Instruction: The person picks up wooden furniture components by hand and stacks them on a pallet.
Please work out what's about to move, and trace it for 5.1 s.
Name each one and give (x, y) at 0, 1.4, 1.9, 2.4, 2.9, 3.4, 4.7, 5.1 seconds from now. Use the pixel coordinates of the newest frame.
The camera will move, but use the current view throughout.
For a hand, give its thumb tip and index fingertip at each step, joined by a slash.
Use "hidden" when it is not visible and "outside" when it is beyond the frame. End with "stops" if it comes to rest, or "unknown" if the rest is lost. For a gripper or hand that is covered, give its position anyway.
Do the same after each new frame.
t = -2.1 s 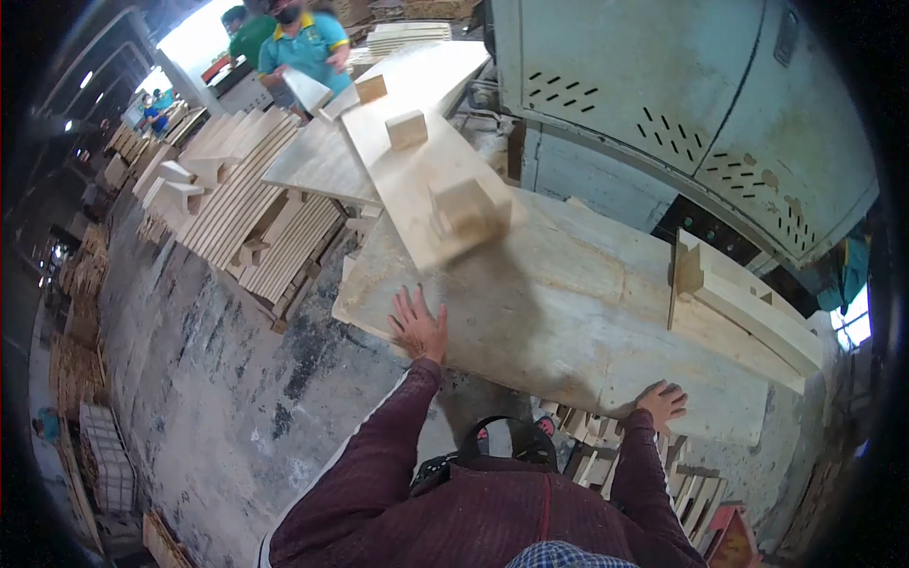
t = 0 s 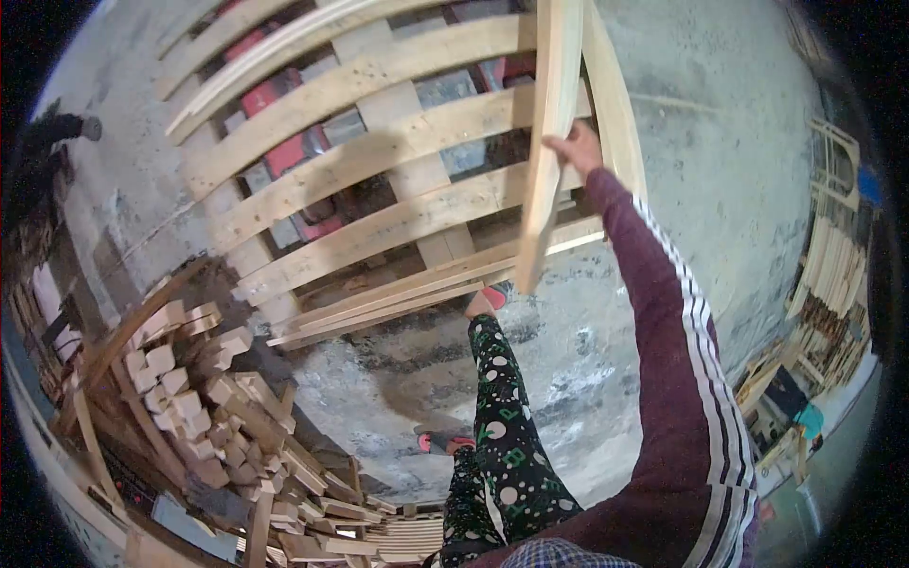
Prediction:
wooden jig board with blocks: (238, 564) (238, 564) (238, 564) (238, 564) (205, 562) (161, 544) outside outside
tapered wooden furniture leg: (554, 121) outside outside outside outside outside stops
left hand: outside/(175, 561) outside outside outside outside outside unknown
right hand: (546, 142)/(557, 130) outside outside outside outside outside/(125, 566) outside outside

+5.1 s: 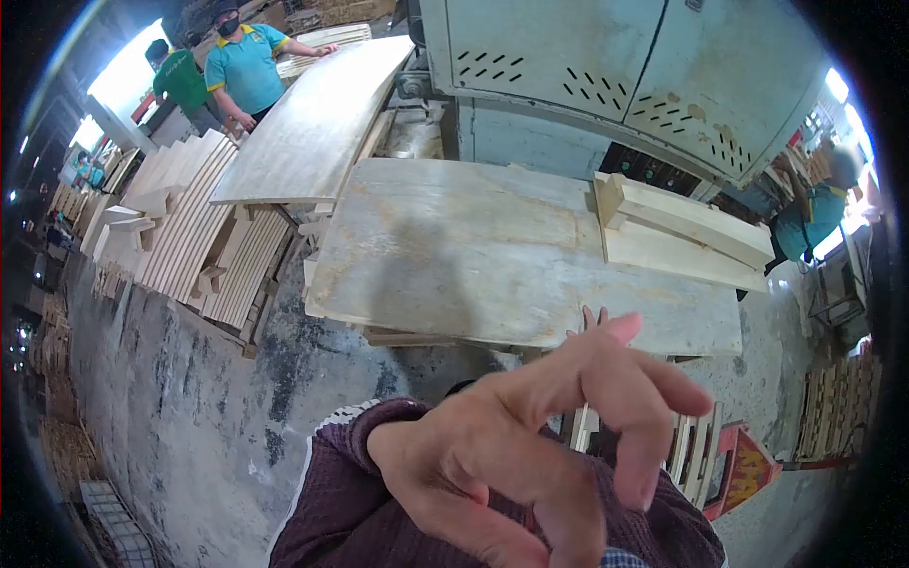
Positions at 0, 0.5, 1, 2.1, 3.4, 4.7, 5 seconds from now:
left hand: (521, 561)/(560, 553) outside outside outside outside outside (474, 318)/(467, 278)

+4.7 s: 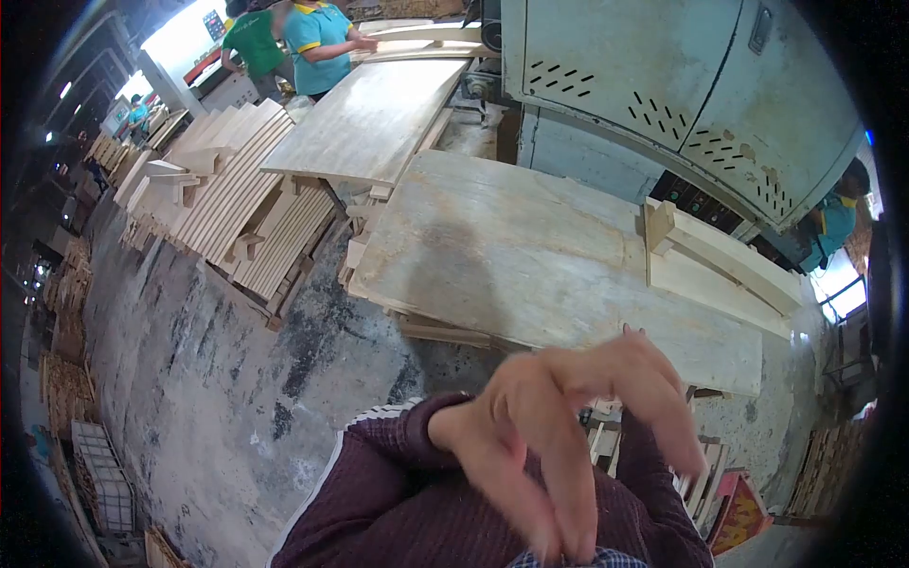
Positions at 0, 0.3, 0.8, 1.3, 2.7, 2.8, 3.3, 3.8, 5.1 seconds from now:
wooden jig board with blocks: (419, 53) (419, 53) (419, 53) (419, 53) (499, 123) (517, 138) (660, 316) (662, 380) (620, 319)
left hand: (534, 558)/(592, 547) (525, 318)/(525, 278) unknown

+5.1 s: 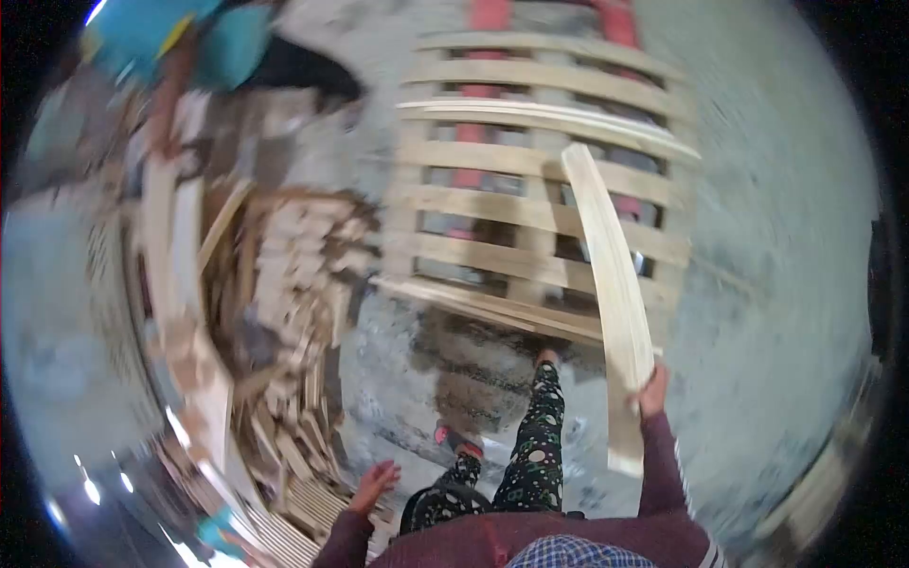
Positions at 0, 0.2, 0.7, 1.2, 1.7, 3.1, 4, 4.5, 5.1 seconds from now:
wooden jig board with blocks: (206, 398) (206, 398) (206, 398) (206, 398) (205, 420) hidden hidden hidden hidden
tapered wooden furniture leg: (618, 291) (439, 361) (194, 490) (183, 421) (177, 435) hidden hidden hidden hidden
bunch of thin wooden strips: (497, 312) hidden hidden hidden hidden (521, 323) (500, 325) (565, 156) (570, 120)
left hand: (392, 468)/(391, 462) (338, 489)/(337, 468) (194, 523)/(195, 514) (199, 470)/(185, 471) (184, 469)/(182, 466) (452, 426)/(450, 412) (450, 405)/(450, 393) (504, 204)/(463, 191) (508, 202)/(461, 179)
right hand: (625, 397)/(650, 368) (550, 467)/(549, 418) (190, 491)/(169, 482) (172, 436)/(156, 426) (174, 436)/(155, 424) (563, 333)/(566, 311) (520, 323)/(517, 315) (612, 190)/(606, 176) (578, 120)/(573, 110)

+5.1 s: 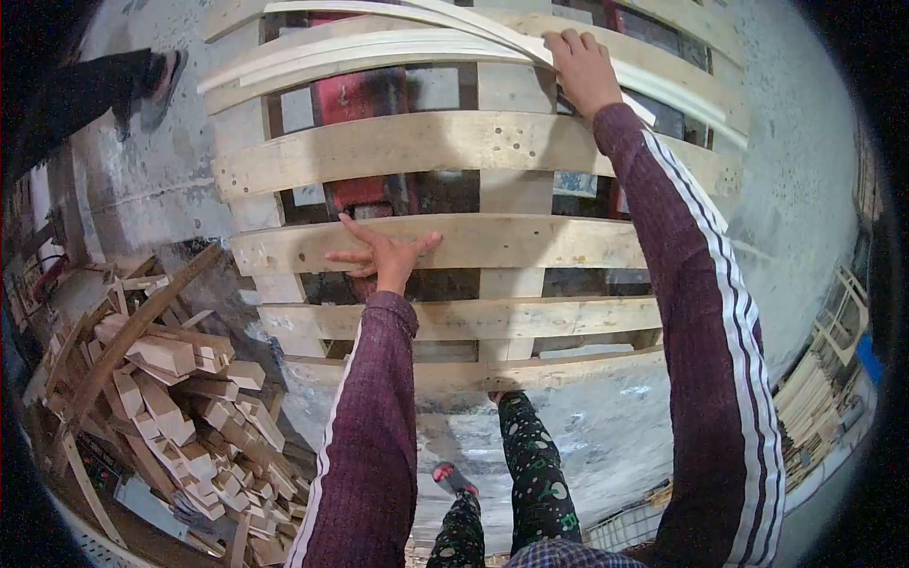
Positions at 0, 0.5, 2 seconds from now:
bunch of thin wooden strips: (518, 43) (523, 173) outside
left hand: (438, 236)/(337, 218) (426, 231)/(337, 218) outside
right hand: (561, 53)/(552, 33) (606, 246)/(606, 217) (434, 368)/(453, 355)

